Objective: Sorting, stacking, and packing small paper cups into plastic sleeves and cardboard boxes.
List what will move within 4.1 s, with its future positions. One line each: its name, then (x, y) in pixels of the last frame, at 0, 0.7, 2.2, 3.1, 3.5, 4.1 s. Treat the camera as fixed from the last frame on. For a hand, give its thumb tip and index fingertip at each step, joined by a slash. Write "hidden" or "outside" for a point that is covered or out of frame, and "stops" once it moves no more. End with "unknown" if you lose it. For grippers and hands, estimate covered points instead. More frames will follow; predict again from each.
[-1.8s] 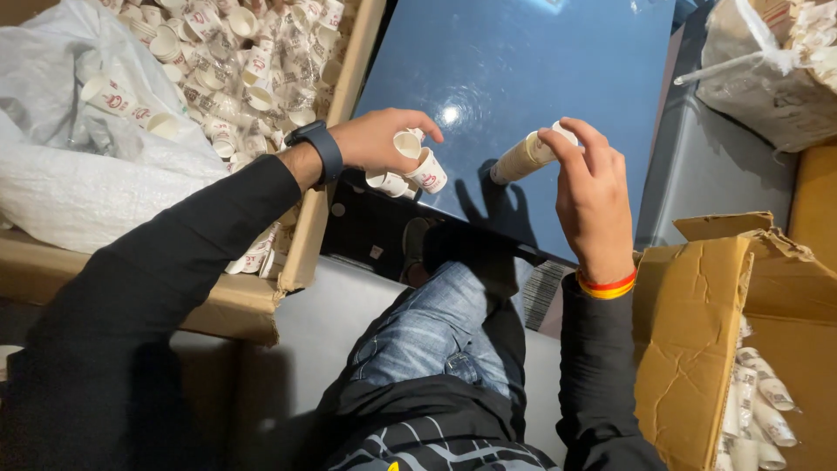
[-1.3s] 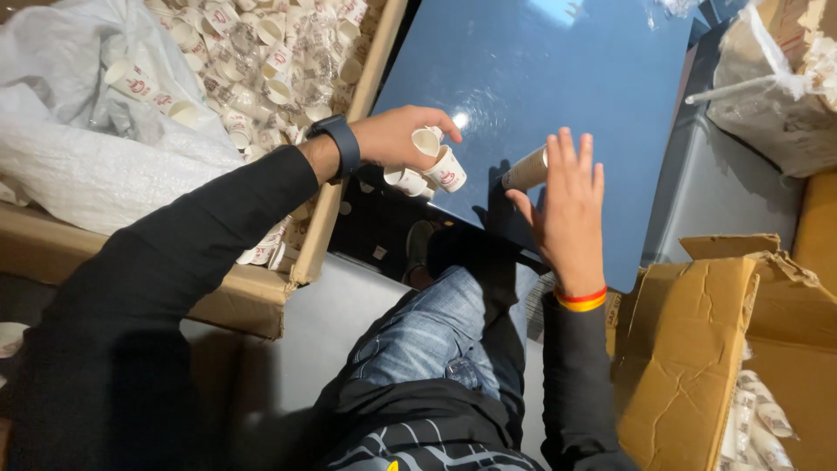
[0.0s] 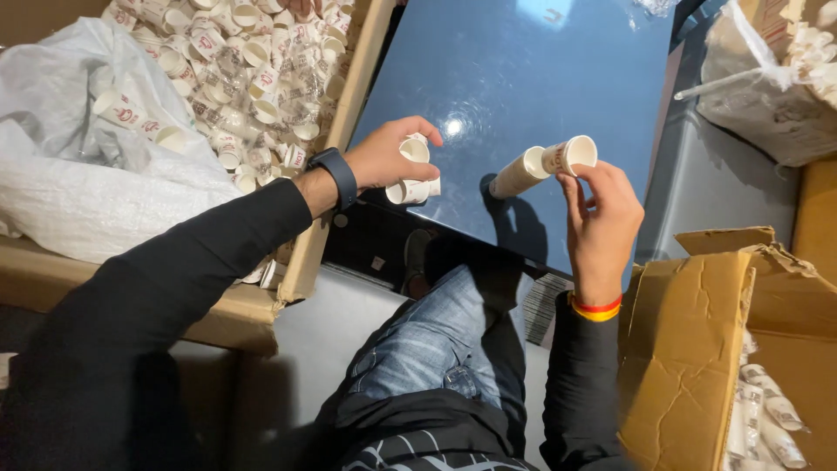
small white paper cup: (570, 156) (537, 158) hidden hidden hidden hidden
small white paper cup: hidden hidden (418, 182) (550, 147) (545, 151) hidden
left hand: (435, 175)/(437, 146) (433, 175)/(434, 147) (433, 121)/(444, 143) (434, 125)/(446, 161) (430, 118)/(447, 163) (435, 123)/(451, 165)
right hand: (565, 172)/(577, 161) (519, 181)/(549, 157) (450, 203)/(477, 169) (570, 168)/(571, 157) (534, 184)/(547, 156) (556, 164)/(563, 153)

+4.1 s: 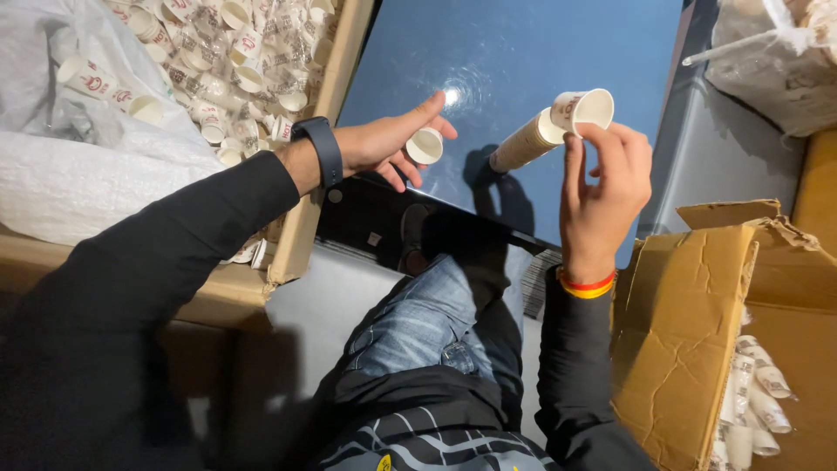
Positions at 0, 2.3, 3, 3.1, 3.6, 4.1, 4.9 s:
clear plastic sleeve: hidden outside (442, 122) (438, 115) (444, 151) (464, 190) (449, 202)
left hand: (434, 93)/(452, 139) outside (404, 55)/(420, 72) (391, 42)/(406, 48) (424, 67)/(414, 15) (448, 191)/(474, 162) (440, 211)/(462, 190)
right hand: (565, 139)/(574, 127) (567, 186)/(595, 179) (494, 169)/(486, 157) (496, 179)/(489, 166) (501, 190)/(505, 190) (500, 193)/(497, 177) (471, 201)/(480, 183)

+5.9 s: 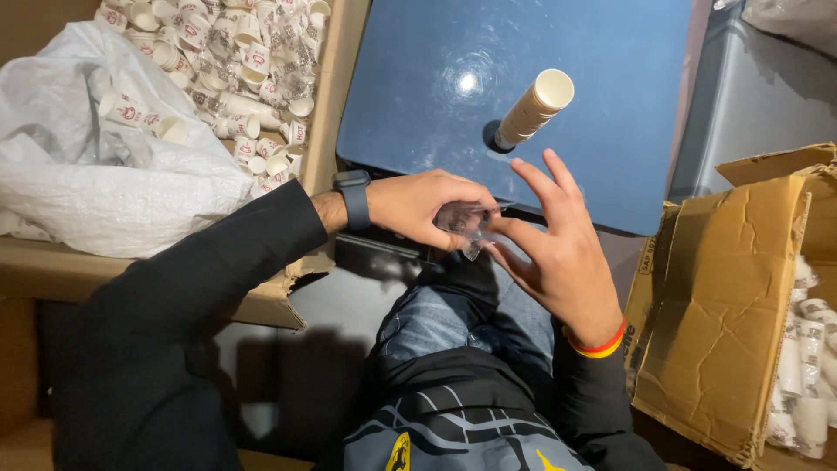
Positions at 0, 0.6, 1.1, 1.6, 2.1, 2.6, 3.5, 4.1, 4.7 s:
tall stack of paper cups: (534, 110) (534, 110) (571, 126) (576, 164) (549, 176) (501, 157) (455, 170) (457, 187) (461, 195)
clear plastic sleeve: (466, 222) (458, 172) (460, 170) (461, 183) (465, 183) (450, 183) (451, 174) (456, 185) (459, 193)
left hand: (462, 246)/(488, 220) (469, 217)/(480, 172) (478, 210)/(482, 161) (478, 223)/(491, 158) (470, 208)/(486, 148) (472, 212)/(482, 161) (473, 199)/(483, 152) (443, 124)/(485, 102) (480, 161)/(494, 137)
right hand: (489, 246)/(495, 226) (536, 139)/(618, 83) (534, 141)/(631, 98) (521, 180)/(682, 136) (491, 200)/(623, 152) (477, 178)/(558, 118) (457, 176)/(451, 170) (497, 166)/(502, 154) (512, 169)/(509, 153)

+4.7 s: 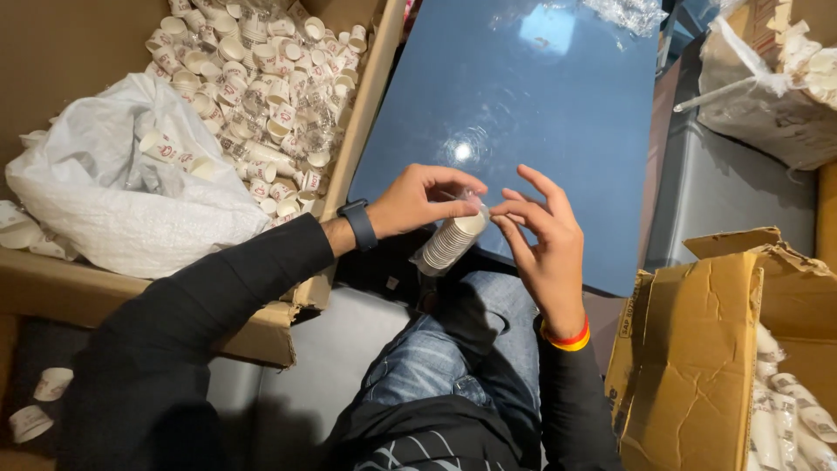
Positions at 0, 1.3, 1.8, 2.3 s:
tall stack of paper cups: (452, 238) outside (577, 322) (503, 415)
clear plastic sleeve: (452, 235) outside (575, 326) (504, 412)
left hand: (471, 210)/(483, 191) (549, 396)/(551, 384) (544, 338)/(547, 332) (513, 406)/(515, 393)
right hand: (499, 217)/(497, 203) (636, 420)/(670, 413) (568, 363)/(594, 380) (530, 393)/(538, 388)

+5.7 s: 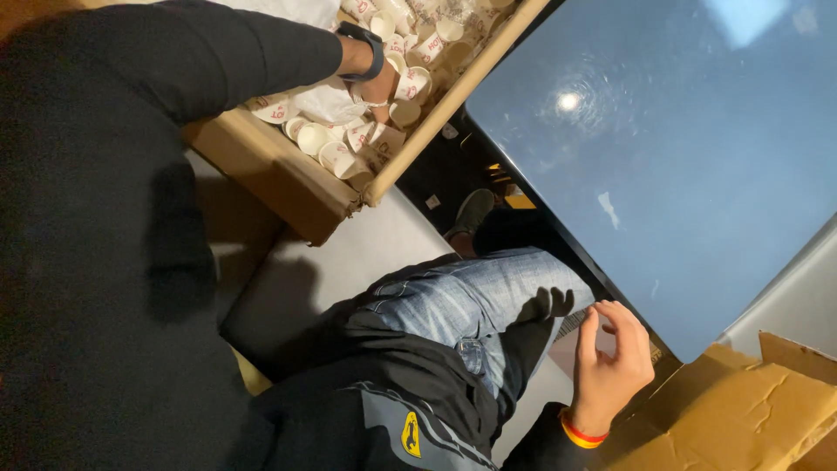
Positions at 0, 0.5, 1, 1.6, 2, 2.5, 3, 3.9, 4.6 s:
handful of nested paper cups: hidden hidden hidden (581, 141) (582, 144) (582, 159) (578, 139) (585, 146) (572, 149)
small white paper cup: hidden hidden hidden (684, 181) (714, 197) (739, 186) stops
small white paper cup: hidden hidden hidden hidden hidden (602, 180) (675, 195) (667, 191) hidden
right hand: (594, 310)/(604, 306) (595, 313)/(604, 310) (598, 313)/(613, 307) (569, 187)/(613, 152) (612, 194)/(640, 185) (605, 196)/(615, 191) (663, 214)/(679, 210) (605, 195)/(650, 178) (675, 214)/(692, 211)

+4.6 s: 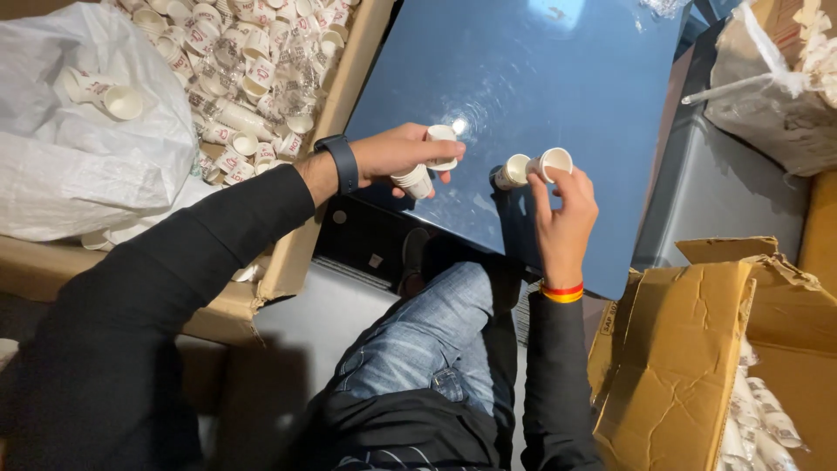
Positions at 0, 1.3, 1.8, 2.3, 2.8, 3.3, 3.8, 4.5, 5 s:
handful of nested paper cups: (426, 162) (425, 189) (421, 180) (433, 183) (433, 182) (440, 181) (435, 184) (443, 181) (448, 184)
small white paper cup: hidden (525, 171) (491, 174) (491, 174) (491, 174) hidden hidden hidden hidden
small white paper cup: hidden hidden hidden hidden (524, 159) (494, 179) hidden hidden hidden
left hand: (459, 146)/(453, 162) (446, 190)/(444, 196) (458, 146)/(427, 200) (462, 171)/(439, 193) (462, 164)/(438, 195) (459, 181)/(458, 188) (462, 179)/(453, 190) (458, 187)/(465, 181) (458, 194)/(472, 184)
right hand: (538, 174)/(550, 166) (539, 161)/(545, 149) (499, 169)/(529, 135) (463, 201)/(478, 178) (541, 178)/(545, 170) (468, 205)/(474, 185) (512, 194)/(519, 184) (516, 201)/(515, 181) (477, 208)/(479, 193)

